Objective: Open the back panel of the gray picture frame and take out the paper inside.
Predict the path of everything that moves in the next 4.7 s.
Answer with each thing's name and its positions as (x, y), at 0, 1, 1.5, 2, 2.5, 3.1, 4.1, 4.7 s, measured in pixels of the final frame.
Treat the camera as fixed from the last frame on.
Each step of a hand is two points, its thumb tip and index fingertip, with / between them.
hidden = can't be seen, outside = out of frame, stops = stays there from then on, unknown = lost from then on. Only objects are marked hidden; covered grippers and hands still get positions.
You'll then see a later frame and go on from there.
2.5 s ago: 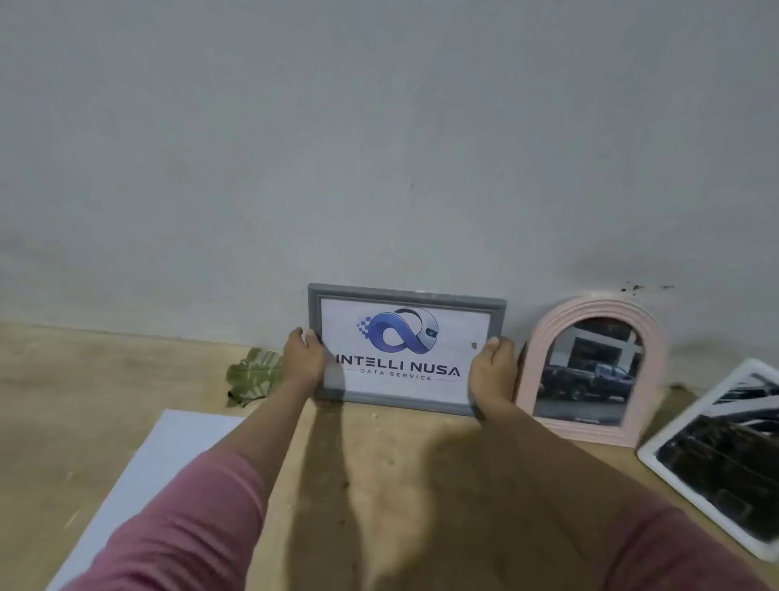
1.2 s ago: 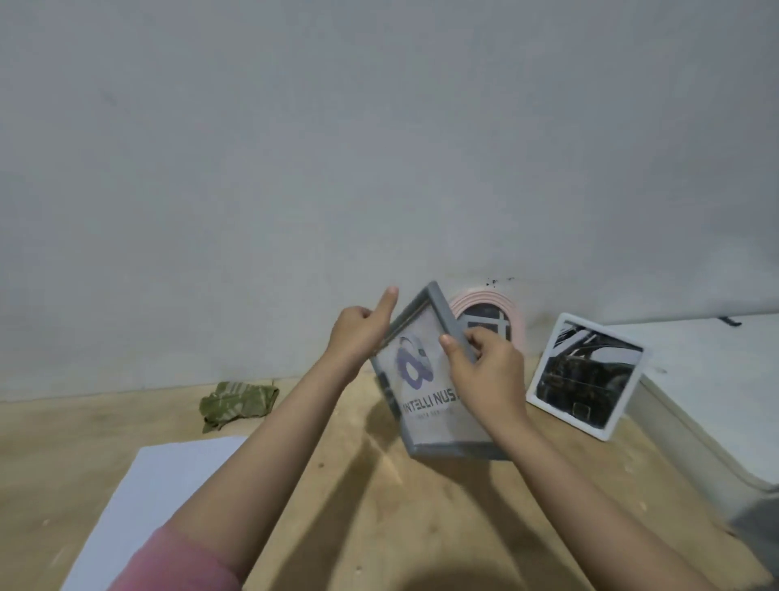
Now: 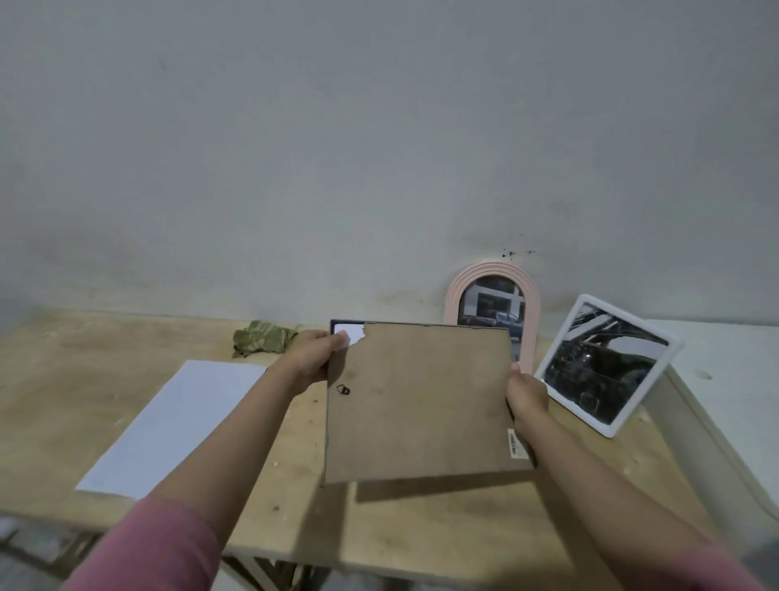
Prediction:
gray picture frame: (425, 400) (436, 463) (428, 462) stops
brown back panel: (425, 401) (435, 464) (431, 464) (431, 464) (429, 464) stops
white paper with logo: (348, 333) (367, 409) stops
left hand: (345, 339)/(341, 349) (363, 473)/(359, 459) (384, 509)/(339, 447) (386, 457)/(362, 436) (358, 430)/(360, 427) (351, 421)/(360, 417) (355, 426)/(354, 434) (358, 417)/(355, 430)
right hand: (513, 363)/(502, 381) (520, 468)/(508, 463) (491, 459)/(486, 434) (462, 456)/(473, 443) (475, 461)/(484, 447) (475, 462)/(484, 443) (475, 461)/(483, 442) (475, 457)/(490, 440)

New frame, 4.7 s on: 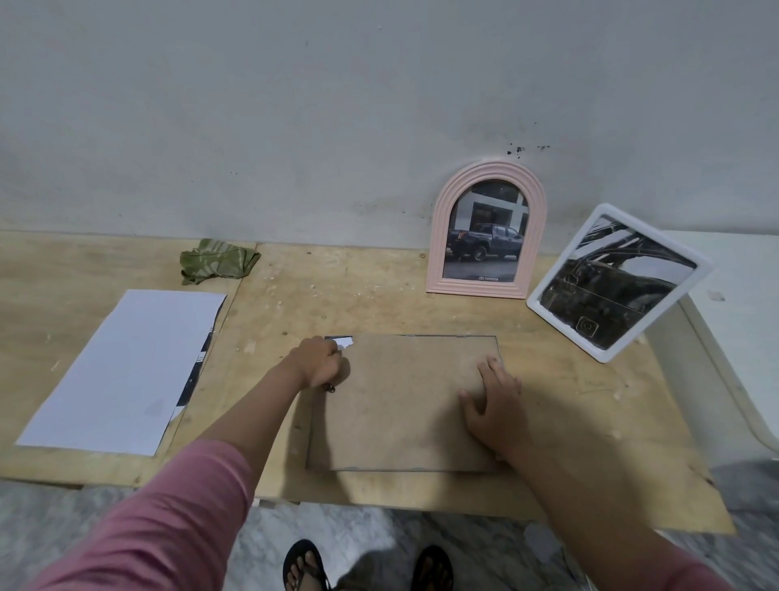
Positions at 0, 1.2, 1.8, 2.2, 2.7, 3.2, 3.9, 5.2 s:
gray picture frame: (408, 401) (397, 425) (412, 411) (414, 406) (409, 404) (407, 405) (411, 412) (421, 416)
brown back panel: (408, 401) (399, 422) (416, 407) (419, 401) (415, 401) (415, 401) (416, 404) (420, 410)
white paper with logo: (343, 342) (309, 380) (329, 358) hidden hidden hidden (330, 356) hidden
left hand: (334, 353)/(331, 366) (334, 442)/(303, 393) (343, 488)/(294, 409) (342, 473)/(309, 407) (340, 474)/(310, 408) (341, 474)/(315, 410) (348, 405)/(327, 405) (344, 356)/(337, 353)
right hand: (463, 392)/(478, 369) (338, 394)/(321, 362) (357, 374)/(345, 351) (322, 386)/(334, 361) (316, 389)/(333, 371) (321, 386)/(331, 379) (423, 370)/(423, 355) (505, 396)/(501, 381)

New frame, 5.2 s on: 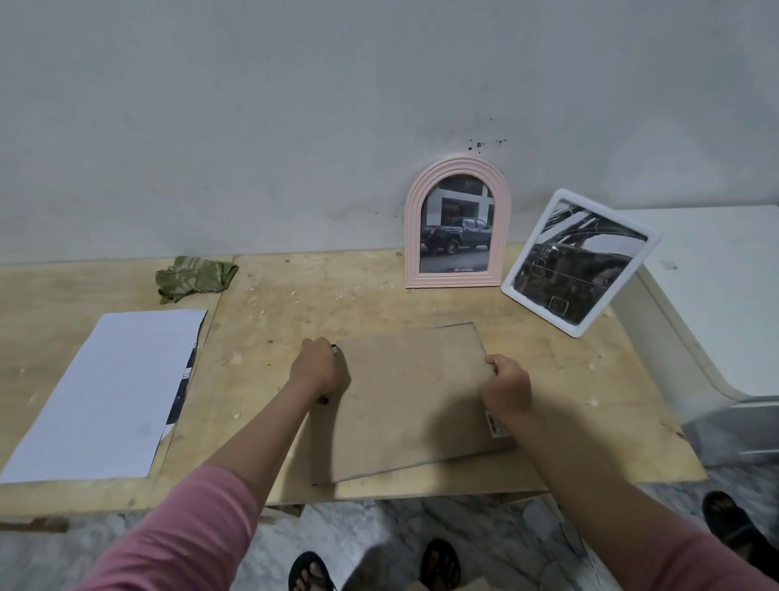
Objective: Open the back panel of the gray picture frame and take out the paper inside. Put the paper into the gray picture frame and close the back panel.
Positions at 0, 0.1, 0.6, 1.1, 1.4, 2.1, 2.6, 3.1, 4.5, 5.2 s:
gray picture frame: (410, 401) (410, 402) (408, 400) (411, 398) (409, 400) (333, 418) stops
brown back panel: (410, 400) (410, 401) (408, 397) (411, 394) (408, 394) (404, 384) (382, 387) (342, 380) (558, 411) (562, 407)
left hand: (332, 356)/(324, 354) (333, 353)/(326, 356) (333, 357)/(328, 356) (332, 347)/(329, 349) (326, 351)/(324, 360) (318, 346)/(322, 342) (298, 367)/(299, 374) (261, 354)/(263, 344) (475, 404)/(478, 403) (438, 382)/(428, 375)
right hand: (489, 376)/(484, 364) (488, 374)/(485, 363) (488, 376)/(482, 365) (492, 378)/(483, 363) (494, 377)/(484, 363) (481, 367)/(482, 368) (475, 374)/(474, 373) (428, 390)/(433, 381) (646, 420)/(641, 414) (540, 387)/(537, 359)

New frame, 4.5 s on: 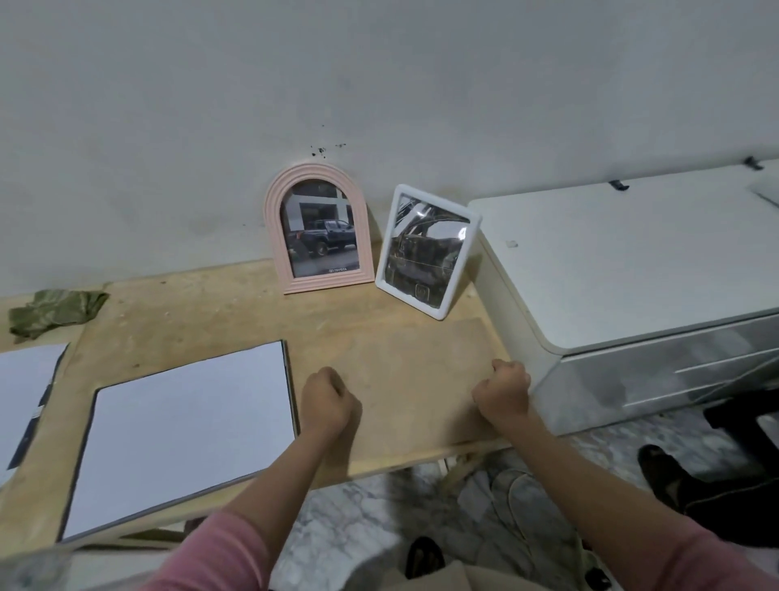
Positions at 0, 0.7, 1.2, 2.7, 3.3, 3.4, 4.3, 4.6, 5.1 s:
white paper with logo: (189, 433) (189, 433) (194, 425) (189, 424) (178, 389) (165, 380) outside outside outside
left hand: (339, 395)/(341, 394) (294, 379)/(289, 374) (159, 415)/(133, 404) (151, 411)/(132, 371) (93, 391)/(84, 396) (75, 391)/(70, 391) outside outside outside
right hand: (487, 385)/(493, 381) (397, 370)/(398, 344) (255, 375)/(267, 346) (255, 356)/(248, 354) (253, 323)/(257, 327) (242, 331)/(249, 337) outside outside outside

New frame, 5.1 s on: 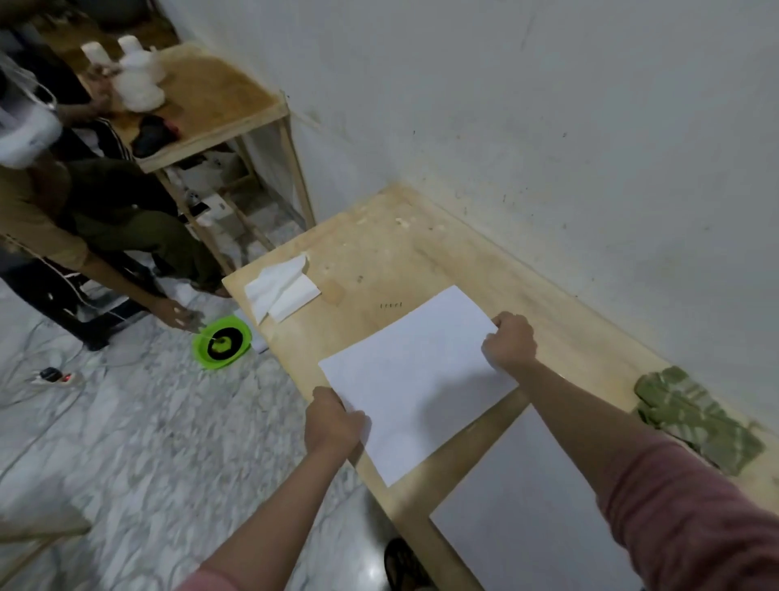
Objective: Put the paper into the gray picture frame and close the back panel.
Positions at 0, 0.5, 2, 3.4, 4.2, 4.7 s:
white paper sheet: (548, 506) (548, 506) (552, 519) outside outside outside
left hand: (358, 412)/(339, 407) (380, 427)/(358, 401) (487, 541)/(438, 505) outside outside outside
right hand: (494, 337)/(493, 331) (506, 355)/(518, 333) (664, 512)/(659, 487) outside outside outside

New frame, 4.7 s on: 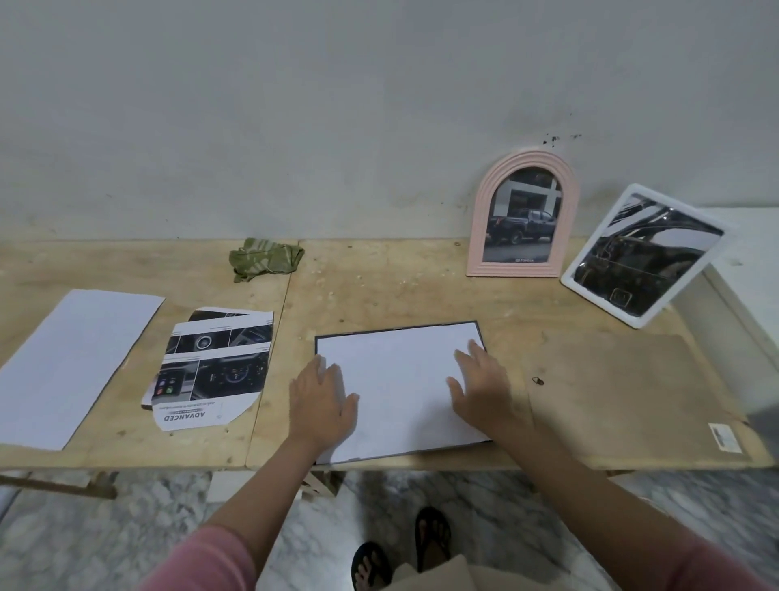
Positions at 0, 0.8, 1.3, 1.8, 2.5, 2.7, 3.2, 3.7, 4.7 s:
brown back panel: (628, 394) (628, 394) (628, 394) (628, 394) (628, 394) (628, 394) (628, 394) (611, 394) (607, 397)
white paper sheet: (404, 390) (403, 390) (406, 390) (404, 388) (412, 371) stops
left hand: (352, 395)/(335, 381) (384, 381)/(363, 344) (377, 378)/(359, 344) (384, 427)/(349, 370) (381, 410)/(359, 352) (376, 410)/(357, 352) (479, 393)/(446, 357) (579, 395)/(545, 388) (557, 385)/(534, 395)
right hand: (451, 388)/(457, 373) (425, 369)/(439, 351) (422, 364)/(429, 333) (437, 408)/(449, 365) (445, 399)/(469, 358) (444, 401)/(468, 359) (540, 385)/(545, 367) (721, 429)/(717, 422) (710, 402)/(723, 403)

